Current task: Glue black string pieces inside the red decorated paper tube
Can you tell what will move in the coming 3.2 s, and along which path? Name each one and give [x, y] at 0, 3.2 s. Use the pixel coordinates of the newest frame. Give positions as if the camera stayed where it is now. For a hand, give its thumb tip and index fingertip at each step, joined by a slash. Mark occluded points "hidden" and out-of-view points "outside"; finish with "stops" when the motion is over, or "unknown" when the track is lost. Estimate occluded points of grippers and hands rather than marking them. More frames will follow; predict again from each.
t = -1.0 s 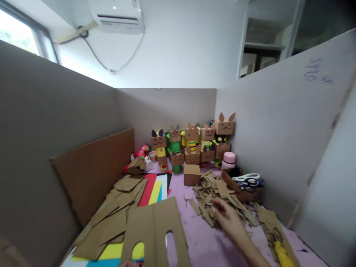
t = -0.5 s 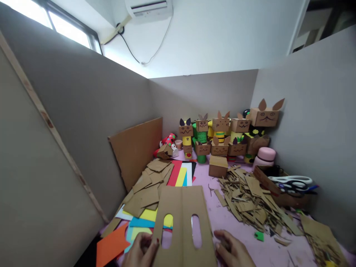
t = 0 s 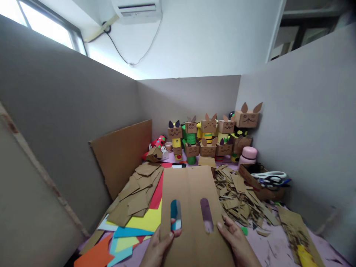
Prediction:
cardboard sheet with two oval slots: [191, 215] [163, 194]
white scissors: [269, 176] [218, 208]
left hand: [174, 229]/[172, 221] [158, 207]/[162, 197]
right hand: [219, 223]/[214, 215] [249, 193]/[247, 196]

